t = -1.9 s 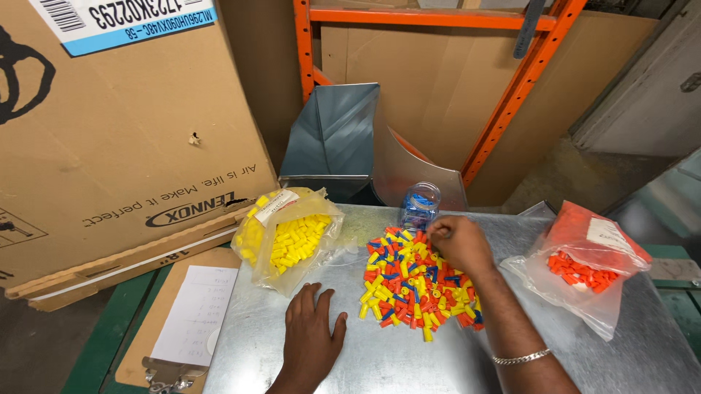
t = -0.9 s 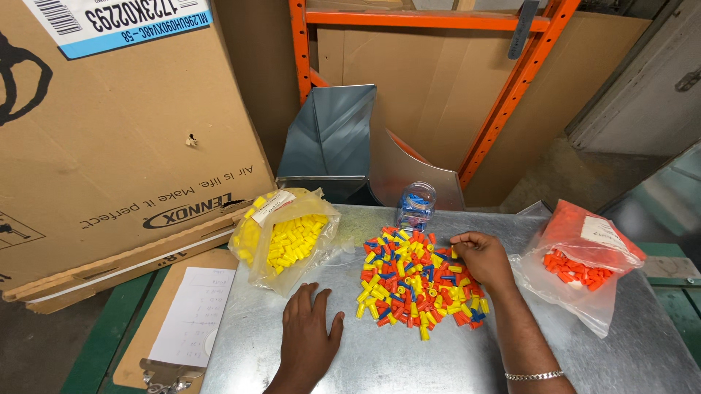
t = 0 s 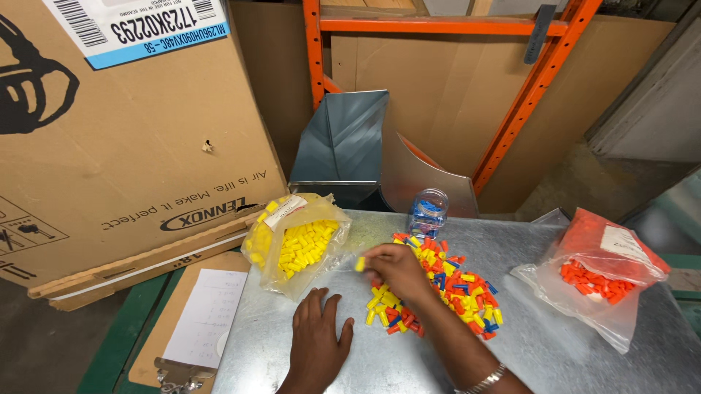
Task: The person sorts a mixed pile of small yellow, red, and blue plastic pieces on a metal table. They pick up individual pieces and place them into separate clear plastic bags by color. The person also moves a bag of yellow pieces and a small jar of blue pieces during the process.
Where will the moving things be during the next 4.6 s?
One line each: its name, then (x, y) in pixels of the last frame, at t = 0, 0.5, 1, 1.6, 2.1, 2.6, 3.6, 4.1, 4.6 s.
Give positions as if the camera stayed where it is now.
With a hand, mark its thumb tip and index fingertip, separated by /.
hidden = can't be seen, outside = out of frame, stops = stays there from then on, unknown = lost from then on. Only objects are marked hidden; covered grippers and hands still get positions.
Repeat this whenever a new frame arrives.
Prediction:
right hand: (367, 259)/(360, 258) (385, 256)/(383, 247) (443, 256)/(440, 246) (334, 253)/(333, 230) (428, 239)/(423, 234) (421, 248)/(414, 234) (424, 250)/(415, 244) (356, 269)/(353, 265) (373, 254)/(365, 254)

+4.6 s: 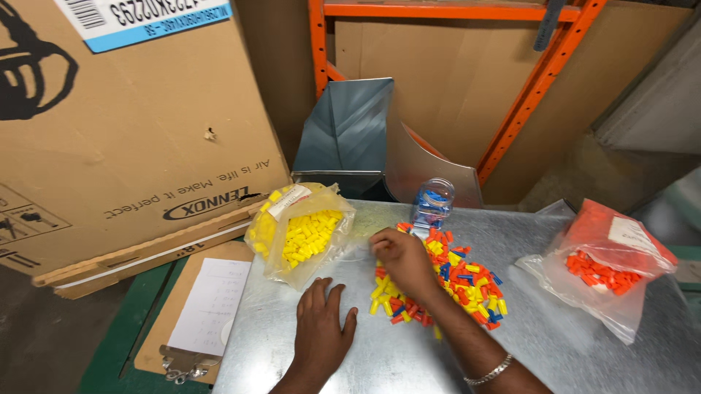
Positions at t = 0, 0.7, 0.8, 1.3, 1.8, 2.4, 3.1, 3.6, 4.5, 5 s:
small red plastic piece: hidden hidden (469, 249) (600, 282) hidden hidden hidden hidden hidden hidden
right hand: (376, 244)/(368, 244) (462, 239)/(462, 241) (465, 249)/(463, 244) (599, 279)/(606, 274) (501, 273)/(489, 263) (493, 275)/(495, 268) (513, 296)/(503, 296) (491, 290)/(492, 291) (596, 286)/(597, 283) (505, 285)/(498, 273)

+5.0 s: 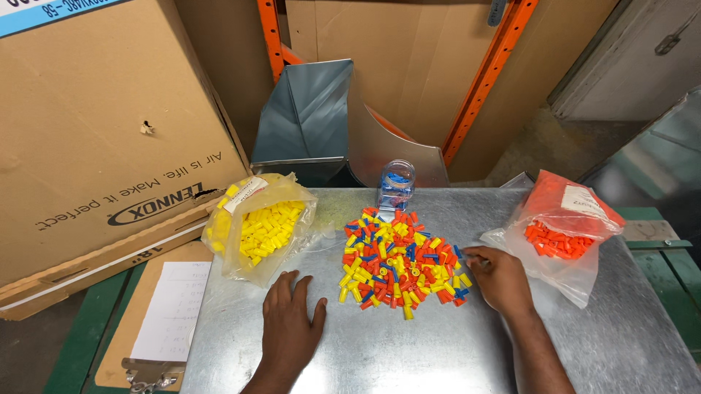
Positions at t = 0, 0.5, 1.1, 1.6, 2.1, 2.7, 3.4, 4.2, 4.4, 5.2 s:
small yellow plastic piece: (458, 265) (458, 265) (458, 265) (459, 253) (363, 236) hidden hidden hidden hidden hidden
left hand: (322, 301)/(310, 278) (321, 300)/(309, 278) (321, 300)/(310, 277) (323, 300)/(310, 278) (321, 301)/(309, 278) (323, 301)/(309, 278) (323, 301)/(310, 277) (317, 300)/(308, 278) (319, 300)/(309, 278) (365, 223)/(364, 207)
right hand: (470, 261)/(463, 251) (464, 249)/(453, 248) (430, 183)/(427, 179) (465, 257)/(464, 257) (365, 241)/(369, 236) (326, 234)/(323, 235) (400, 222)/(402, 227) (311, 210)/(307, 202) (406, 215)/(402, 210) (507, 295)/(507, 287)

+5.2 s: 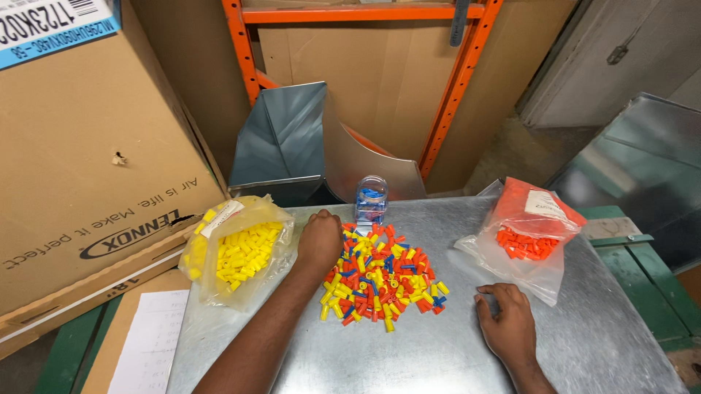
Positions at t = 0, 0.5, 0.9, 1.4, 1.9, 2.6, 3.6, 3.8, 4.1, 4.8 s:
small blue plastic piece: hidden hidden hidden hidden hidden hidden (347, 220) (347, 220) (351, 213) (361, 195)
left hand: (341, 238)/(339, 223) (345, 226)/(340, 230) (323, 256)/(319, 245) (268, 236)/(256, 223) (340, 230)/(335, 226) (346, 231)/(345, 225) (517, 264)/(511, 245) (465, 250)/(463, 245) (343, 224)/(340, 208) (336, 233)/(337, 208)

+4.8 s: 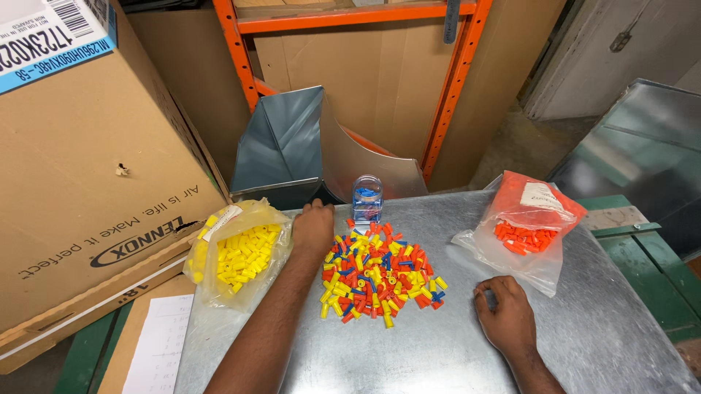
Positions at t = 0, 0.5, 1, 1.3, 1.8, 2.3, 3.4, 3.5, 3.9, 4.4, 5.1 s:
small blue plastic piece: (353, 194) (360, 180) hidden hidden hidden hidden hidden hidden hidden hidden hidden
small red plastic piece: (350, 223) hidden hidden hidden (429, 227) (461, 245) hidden hidden hidden hidden hidden
left hand: (332, 233)/(333, 208) (358, 179)/(358, 176) (355, 225)/(349, 222) (355, 223)/(347, 220) (422, 231)/(436, 222) (459, 250)/(463, 243) (378, 247)/(381, 224) (381, 243)/(379, 225) (377, 246)/(377, 227) (378, 231)/(384, 226) (473, 258)/(466, 255)

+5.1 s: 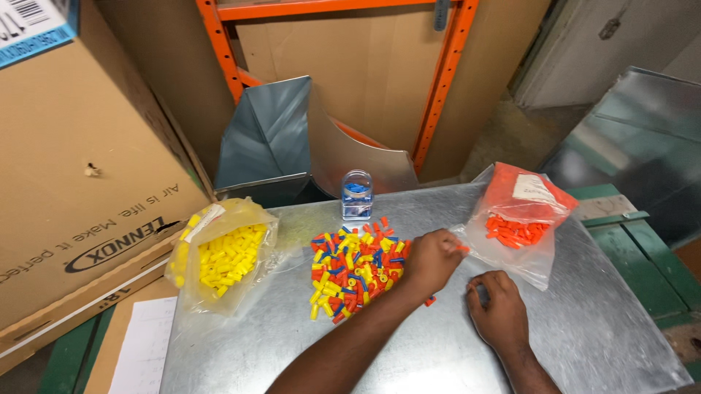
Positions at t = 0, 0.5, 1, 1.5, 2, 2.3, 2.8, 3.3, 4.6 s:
small red plastic piece: hidden hidden hidden (425, 206) (481, 256) hidden hidden hidden hidden
left hand: (466, 252)/(458, 249) (405, 246)/(410, 221) (394, 236)/(397, 216) (426, 213)/(427, 202) (482, 262)/(486, 250) (493, 247)/(498, 237) (394, 237)/(397, 223) (405, 221)/(413, 212) (472, 235)/(462, 235)

